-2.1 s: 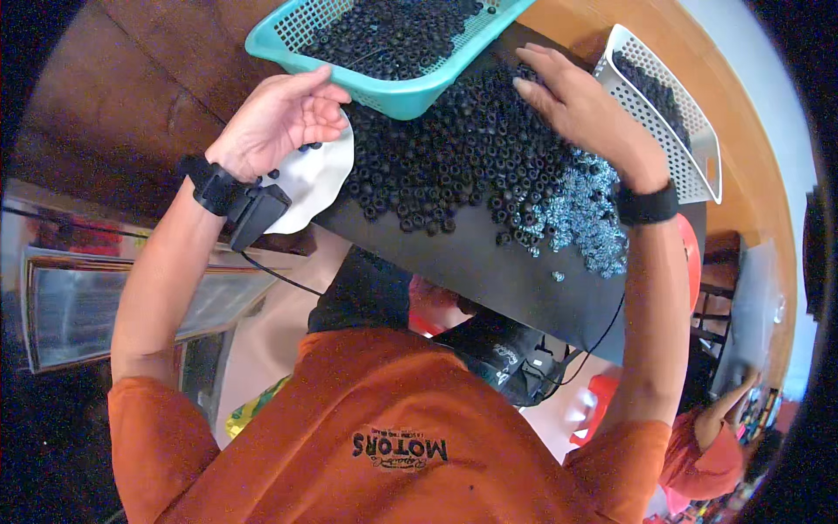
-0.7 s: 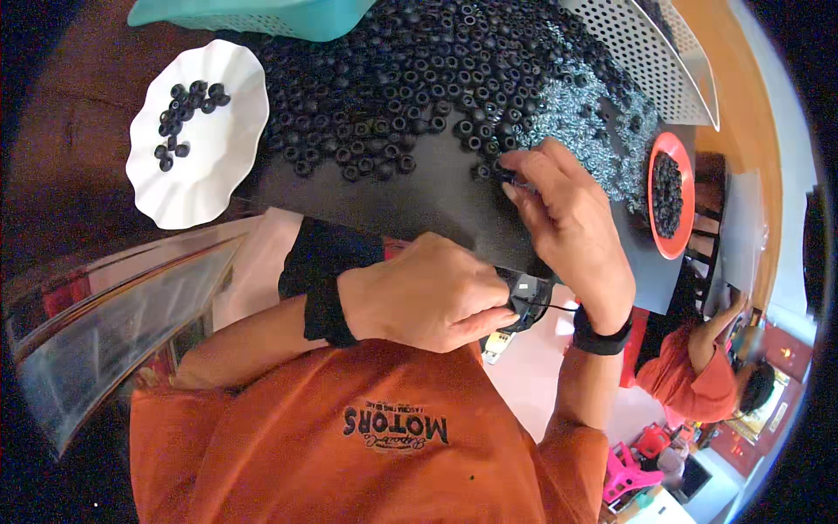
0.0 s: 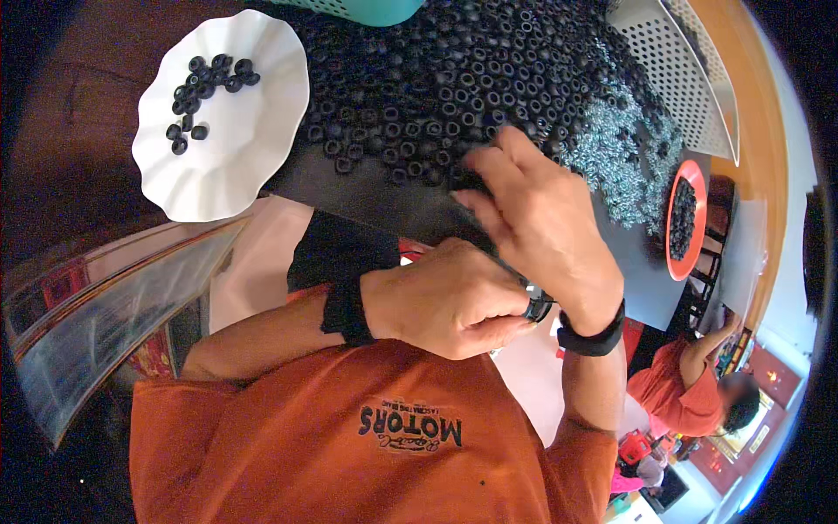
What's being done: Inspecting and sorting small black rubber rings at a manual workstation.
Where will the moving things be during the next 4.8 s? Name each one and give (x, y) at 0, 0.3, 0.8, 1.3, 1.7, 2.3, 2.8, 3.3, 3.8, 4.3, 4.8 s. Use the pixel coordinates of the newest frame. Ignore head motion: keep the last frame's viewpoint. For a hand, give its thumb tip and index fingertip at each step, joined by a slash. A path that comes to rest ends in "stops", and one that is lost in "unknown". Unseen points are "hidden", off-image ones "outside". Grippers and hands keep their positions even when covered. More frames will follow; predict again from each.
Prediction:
black rubber ring: hidden (504, 186) (548, 238) (550, 251) (544, 258) (534, 268) (535, 267) (537, 266) (539, 267) (539, 265) (537, 250)
left hand: (525, 328)/(486, 321) (517, 320)/(498, 317) (531, 222)/(543, 221) (539, 236)/(553, 239) (539, 257)/(531, 266) (530, 260)/(523, 267) (534, 257)/(524, 264) (537, 256)/(522, 269) (537, 258)/(528, 263) (536, 257)/(528, 261) (529, 237)/(527, 250)
right hand: (480, 198)/(483, 169) (517, 207)/(522, 181) (550, 248)/(566, 222) (550, 269)/(565, 247) (622, 212)/(623, 193) (641, 207)/(637, 184) (629, 209)/(630, 197) (621, 202)/(623, 192) (624, 197)/(627, 183) (625, 202)/(627, 189) (616, 241)/(616, 233)

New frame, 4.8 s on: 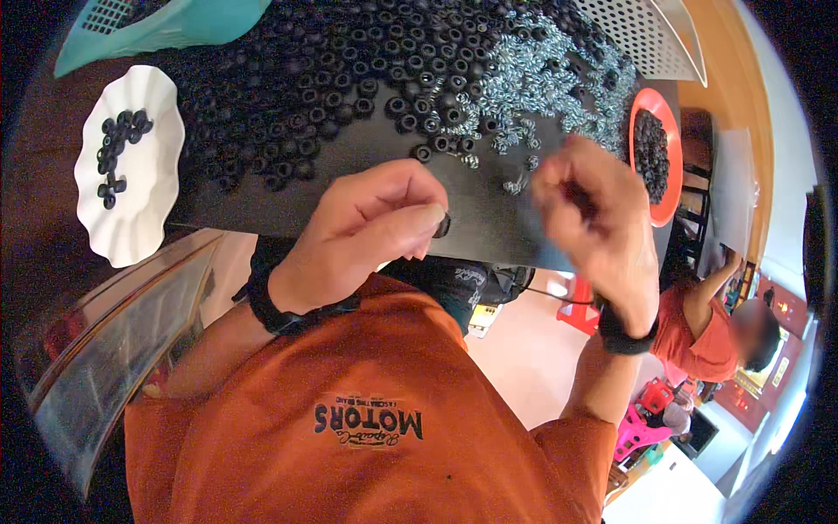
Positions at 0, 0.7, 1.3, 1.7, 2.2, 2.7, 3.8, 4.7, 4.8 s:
black rubber ring: (443, 225) (434, 225) (405, 225) hidden hidden hidden hidden hidden hidden
left hand: (427, 212)/(432, 228) (423, 209)/(440, 219) (385, 227)/(412, 234) (413, 237)/(425, 238) (403, 223)/(415, 237) stops
right hand: (552, 197)/(551, 186) (455, 240)/(482, 244) (379, 237)/(408, 208) (410, 75)/(395, 52) (434, 49)/(406, 30) (395, 65)/(371, 55) (411, 4)/outside (384, 29)/(377, 13) (382, 29)/(376, 14)

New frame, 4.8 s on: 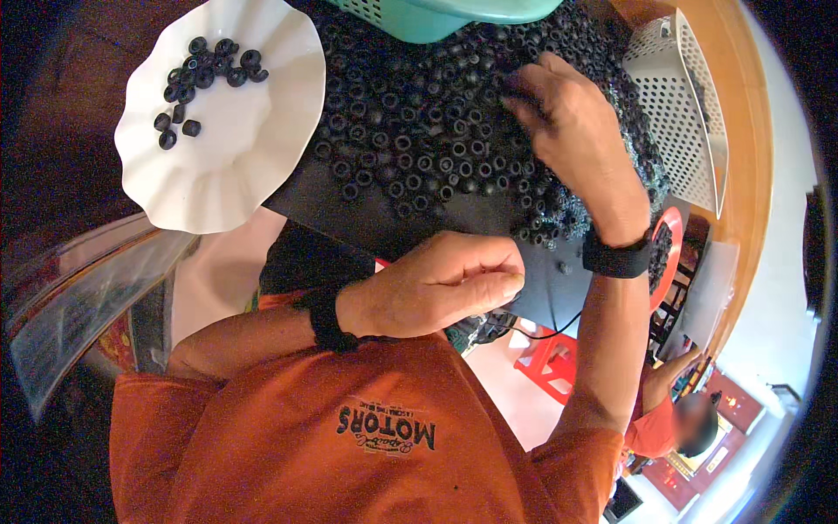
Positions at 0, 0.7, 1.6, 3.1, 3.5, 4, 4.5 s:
black rubber ring: hidden (515, 283) (522, 299) (513, 310) (505, 317) (496, 318) (508, 306)
small black insert: hidden (555, 280) (534, 317) (521, 314) hidden hidden hidden
left hand: (517, 287)/(514, 297) (510, 265)/(515, 288) (520, 285)/(509, 302) (526, 288)/(495, 302) (515, 298)/(496, 314) (512, 308)/(487, 325) (520, 285)/(498, 310)
right hand: (527, 103)/(527, 86) (558, 287)/(570, 271) (523, 327)/(547, 312) (508, 330)/(535, 315) (491, 342)/(512, 259) (481, 342)/(500, 279) (490, 329)/(514, 264)

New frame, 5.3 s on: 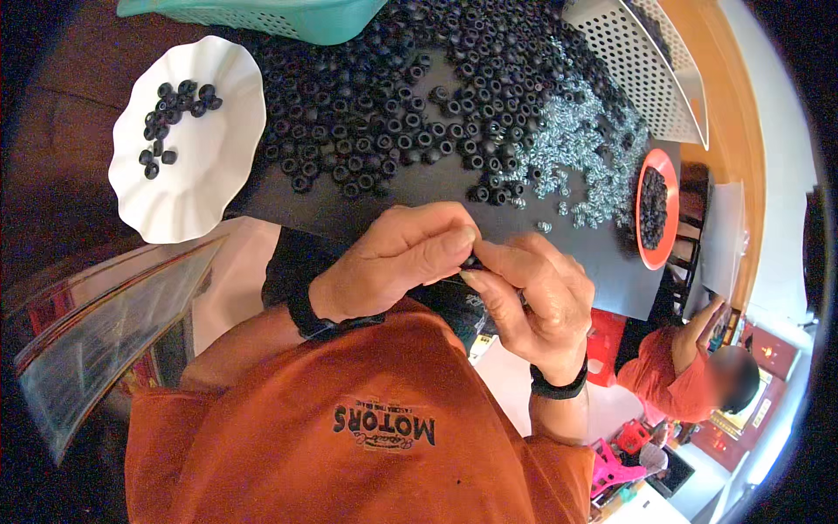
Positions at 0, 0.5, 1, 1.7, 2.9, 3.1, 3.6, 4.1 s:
left hand: (464, 236)/(471, 257) (466, 229)/(471, 253) (464, 237)/(475, 258) (463, 230)/(467, 262) (483, 259)/(467, 280) (484, 262)/(468, 278) (489, 275)/(474, 278) (484, 258)/(475, 266)
right hand: (463, 278)/(483, 255) (476, 274)/(495, 264) (467, 283)/(474, 238) (472, 286)/(475, 220) (554, 158)/(538, 126) (565, 141)/(537, 107) (486, 102)/(470, 77) (467, 115)/(466, 89)

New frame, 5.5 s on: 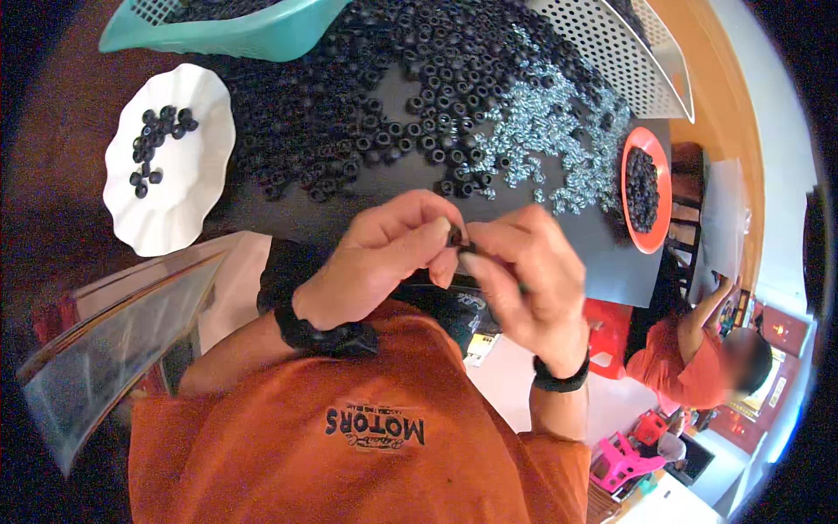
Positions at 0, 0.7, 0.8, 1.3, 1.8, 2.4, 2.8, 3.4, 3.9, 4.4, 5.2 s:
black rubber ring: (456, 237) (457, 237) (456, 239) (453, 239) (450, 240) (450, 239) (450, 239) (452, 238) (453, 237) (448, 222) (441, 197)
left hand: (437, 223)/(461, 227) (449, 225)/(452, 237) (448, 226)/(450, 239) (445, 227)/(446, 239) (439, 232)/(444, 236) (436, 235)/(443, 236) (438, 230)/(443, 236) (443, 226)/(444, 234) (442, 229)/(445, 237) (436, 210)/(445, 220) (423, 196)/(447, 193)
right hand: (485, 249)/(493, 232) (578, 174)/(574, 162) (582, 174)/(578, 163) (576, 172)/(573, 159) (585, 160)/(581, 144) (597, 151)/(592, 132) (592, 138)/(588, 121) (592, 141)/(594, 132) (587, 134)/(581, 119) (585, 149)/(587, 141) (460, 222)/(467, 217)

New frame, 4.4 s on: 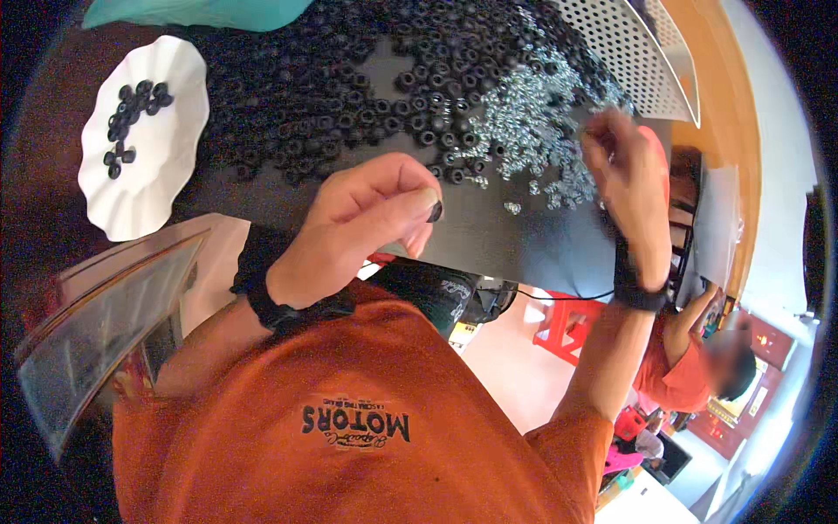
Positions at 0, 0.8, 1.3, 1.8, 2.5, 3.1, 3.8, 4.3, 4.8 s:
black rubber ring: (435, 211) (427, 184) (431, 204) (436, 217) (429, 223) (425, 211) (427, 211) (419, 188) (403, 183)
small metal spring: hidden (445, 193) (455, 211) (445, 227) (438, 232) hidden hidden hidden hidden
left hand: (422, 197)/(431, 209) (407, 181)/(435, 179) (414, 188)/(439, 205) (423, 195)/(442, 224) (412, 192)/(433, 240) (404, 173)/(418, 232) (407, 173)/(427, 221) (396, 176)/(433, 183) (385, 166)/(425, 186)
right hand: (588, 141)/(590, 132) (448, 212)/(455, 207) (459, 223)/(475, 214) (451, 240)/(468, 233) (439, 233)/(453, 225) (434, 211)/(449, 199) (416, 227)/(431, 197) (418, 210)/(417, 175) (425, 213)/(414, 176)

